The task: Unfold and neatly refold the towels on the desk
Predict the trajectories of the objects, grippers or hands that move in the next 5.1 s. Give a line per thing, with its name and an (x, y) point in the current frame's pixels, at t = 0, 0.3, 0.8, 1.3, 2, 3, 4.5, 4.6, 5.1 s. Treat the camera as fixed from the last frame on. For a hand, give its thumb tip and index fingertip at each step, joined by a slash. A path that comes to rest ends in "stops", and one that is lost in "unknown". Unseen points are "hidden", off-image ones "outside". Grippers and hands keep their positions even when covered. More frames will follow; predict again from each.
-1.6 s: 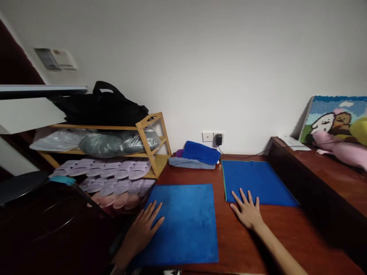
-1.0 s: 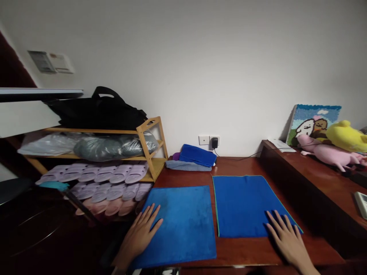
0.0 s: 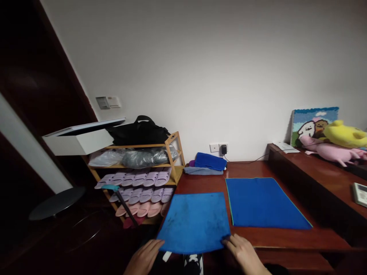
light blue stained square towel: (196, 220) (203, 219) (265, 224) (263, 165) (261, 197) (258, 177) stops
long royal blue towel: (210, 161) (210, 161) (210, 161) (210, 161) (210, 161) (210, 161) (212, 151) (215, 151) (222, 209)
left hand: (156, 250)/(165, 242) (157, 208)/(160, 202) (219, 181)/(217, 183) (236, 171)/(236, 171) (238, 222)/(241, 218) (177, 212)/(179, 205) (179, 210)/(178, 202) (177, 210)/(178, 203) (216, 169)/(215, 160)
right hand: (230, 244)/(221, 240) (249, 202)/(239, 196) (307, 181)/(297, 176) (305, 171)/(299, 168) (301, 222)/(296, 220) (254, 180)/(255, 175) (216, 135)/(216, 129) (216, 134)/(216, 130) (219, 160)/(215, 159)

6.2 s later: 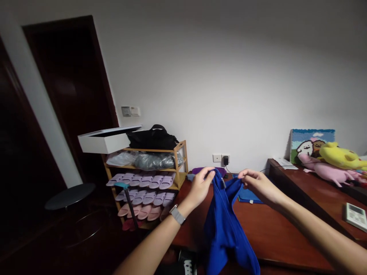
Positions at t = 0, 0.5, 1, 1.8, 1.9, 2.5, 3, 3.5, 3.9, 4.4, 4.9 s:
long royal blue towel: (227, 225) (239, 195) (247, 230) (232, 209) (228, 217) (227, 226) (226, 228) (227, 232) stops
left hand: (214, 171)/(216, 171) (168, 165)/(167, 167) (171, 182)/(171, 183) (173, 215)/(172, 217) (173, 223)/(172, 227) (164, 239)/(164, 236) (188, 201)/(188, 197) (189, 202)/(188, 195) (189, 201)/(185, 194) (186, 202)/(184, 196) (185, 202)/(182, 196)

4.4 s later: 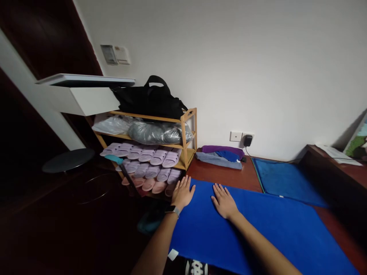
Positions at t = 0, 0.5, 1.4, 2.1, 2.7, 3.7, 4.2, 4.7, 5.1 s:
right hand: (211, 196)/(213, 185) (298, 216)/(298, 205) (272, 202)/(272, 193) (307, 216)/(307, 205) (299, 211)/(298, 201) (309, 218)/(309, 208) (236, 206)/(237, 194) (319, 227)/(319, 215) (263, 217)/(263, 202)

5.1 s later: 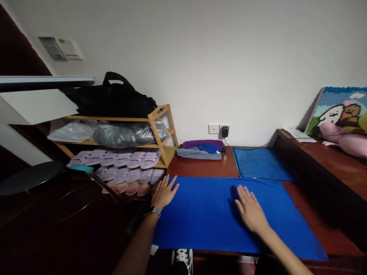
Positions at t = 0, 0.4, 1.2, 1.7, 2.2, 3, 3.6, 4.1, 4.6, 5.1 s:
long royal blue towel: (227, 214) (227, 214) (227, 214) (227, 214) (227, 214) (227, 214) (226, 205) (228, 202) (205, 208) (182, 221)
left hand: (178, 185)/(176, 176) (175, 188)/(175, 181) (178, 213)/(179, 198) (177, 214)/(179, 198) (175, 212)/(178, 199) (321, 266)/(319, 253) (324, 258)/(322, 255) (313, 254)/(309, 237) (178, 243)/(174, 238) (135, 250)/(137, 255)
right hand: (236, 202)/(237, 189) (203, 207)/(206, 193) (294, 222)/(287, 210) (228, 203)/(229, 190) (281, 191)/(278, 182) (282, 189)/(278, 181) (284, 189)/(278, 183) (278, 173)/(273, 172) (194, 166)/(190, 165) (168, 182)/(166, 183)

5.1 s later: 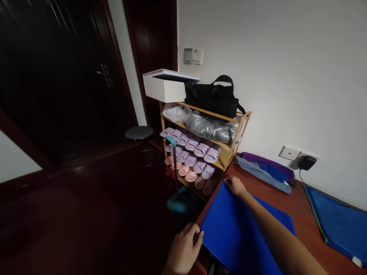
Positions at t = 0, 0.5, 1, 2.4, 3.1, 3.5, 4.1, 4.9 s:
long royal blue towel: (238, 233) (246, 234) (310, 236) (286, 238) (307, 256) stops
left hand: (200, 231)/(200, 238) (204, 230)/(203, 227) (250, 182)/(249, 181) (236, 222)/(233, 218) (232, 236)/(228, 239) (229, 237)/(226, 238) (309, 231)/(306, 220) (257, 197)/(252, 187)
right hand: (227, 182)/(223, 182) (236, 177)/(233, 177) outside/(362, 184) (289, 222)/(281, 214) outside/(322, 271) (303, 225)/(305, 216) (301, 229)/(304, 219) (302, 229)/(304, 218)

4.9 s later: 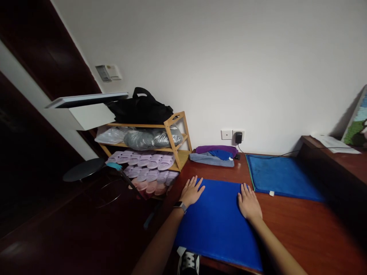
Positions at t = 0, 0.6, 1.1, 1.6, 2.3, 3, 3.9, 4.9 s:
left hand: (204, 186)/(202, 178) (212, 192)/(209, 182) (202, 189)/(198, 180) (234, 203)/(232, 189) (201, 198)/(197, 187) (219, 218)/(217, 201) (230, 232)/(230, 211) (188, 234)/(190, 215)
right hand: (239, 194)/(242, 185) (239, 194)/(243, 184) (239, 195)/(243, 186) (239, 199)/(244, 189) (239, 198)/(244, 189) (239, 217)/(244, 204) (240, 233)/(245, 217) (241, 244)/(245, 226)

